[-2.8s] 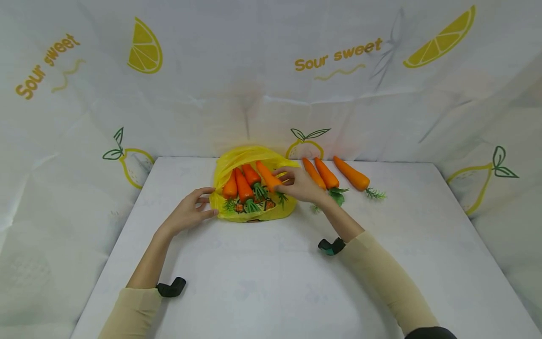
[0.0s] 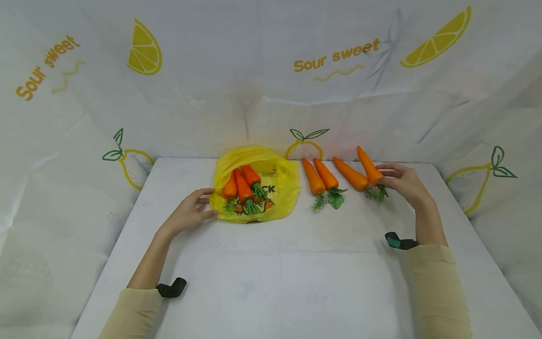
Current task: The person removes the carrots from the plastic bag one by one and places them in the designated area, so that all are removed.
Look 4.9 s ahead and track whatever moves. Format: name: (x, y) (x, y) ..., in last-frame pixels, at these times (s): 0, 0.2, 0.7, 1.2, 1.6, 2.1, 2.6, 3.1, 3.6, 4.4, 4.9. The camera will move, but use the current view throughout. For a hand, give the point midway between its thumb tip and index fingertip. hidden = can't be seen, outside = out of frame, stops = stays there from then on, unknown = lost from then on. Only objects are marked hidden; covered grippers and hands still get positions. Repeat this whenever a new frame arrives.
orange carrot with broad leaves: (370, 169) (368, 170) (360, 174) stops
right hand: (384, 172) (382, 174) (374, 178) (370, 179) (371, 178) (376, 175) (375, 169) (359, 166) (334, 163) (290, 171) (276, 173)

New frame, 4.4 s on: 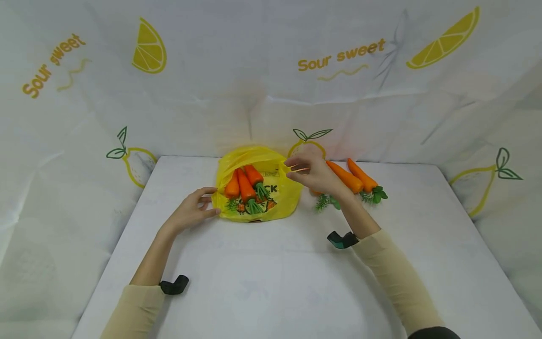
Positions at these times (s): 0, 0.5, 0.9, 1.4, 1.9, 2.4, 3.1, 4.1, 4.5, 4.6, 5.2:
red-orange carrot with green stalks: (254, 175) (254, 175) (254, 175) (254, 175) (254, 175) (254, 176) (260, 177) (284, 186) (302, 188) (305, 190) (319, 205)
right hand: (293, 171) (279, 172) (267, 174) (260, 177) (260, 178) (261, 181) (268, 180) (300, 197) (316, 200) (320, 201) (333, 214)

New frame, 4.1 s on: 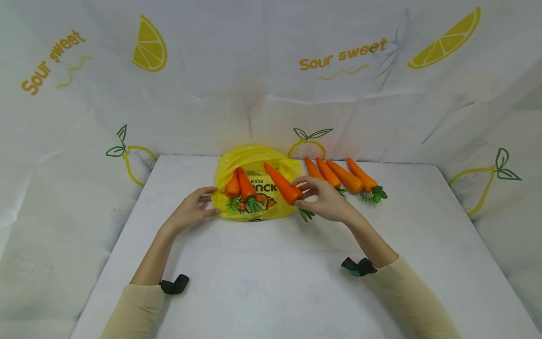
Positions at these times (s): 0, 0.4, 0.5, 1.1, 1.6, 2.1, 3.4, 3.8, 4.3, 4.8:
red-orange carrot with green stalks: (285, 186) (302, 188) (306, 189) (319, 204) (316, 211) (315, 215) (309, 219) stops
right hand: (300, 196) (317, 199) (321, 200) (333, 214) (328, 219) (326, 224) (330, 214) (316, 201) (286, 188) (264, 182)

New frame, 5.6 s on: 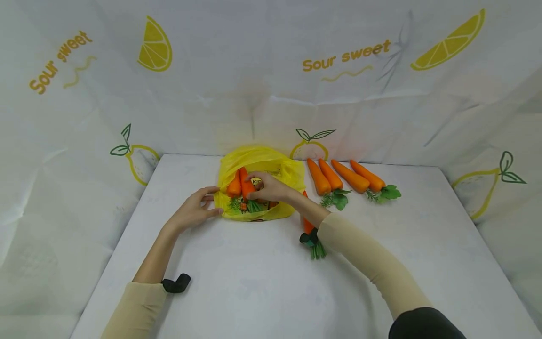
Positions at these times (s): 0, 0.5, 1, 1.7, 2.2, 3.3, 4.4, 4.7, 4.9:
red-orange carrot with green stalks: (247, 185) (247, 184) (249, 184) (258, 181) (269, 181) (312, 189) (331, 215) stops
right hand: (251, 190) (247, 191) (251, 191) (261, 184) (274, 185) (320, 194) (338, 220) (337, 223) (335, 224)

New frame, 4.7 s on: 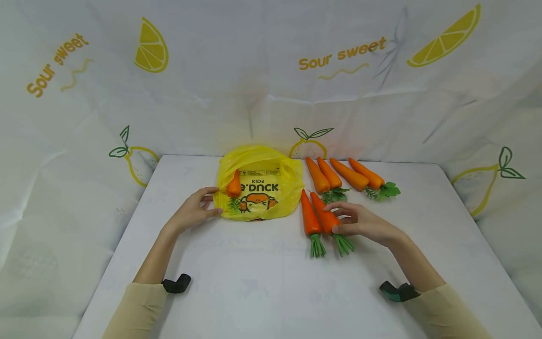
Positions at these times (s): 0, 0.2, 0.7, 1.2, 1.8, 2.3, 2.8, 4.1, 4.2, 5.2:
right hand: (336, 221) (334, 223) (333, 224) (336, 222) (340, 209) (316, 195) (285, 187) (238, 191) (237, 191) (243, 189)

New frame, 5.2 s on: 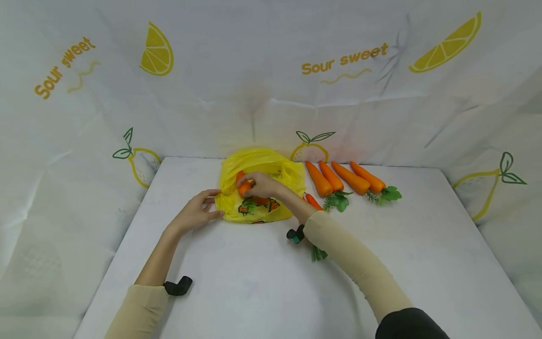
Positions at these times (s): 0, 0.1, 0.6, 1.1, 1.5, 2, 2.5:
orange carrot with feathery leaves: (244, 186) (245, 185) (245, 187) (254, 196) (273, 194) (309, 196) (343, 211)
right hand: (245, 191) (246, 191) (248, 195) (264, 206) (286, 205) (323, 211) (359, 224)

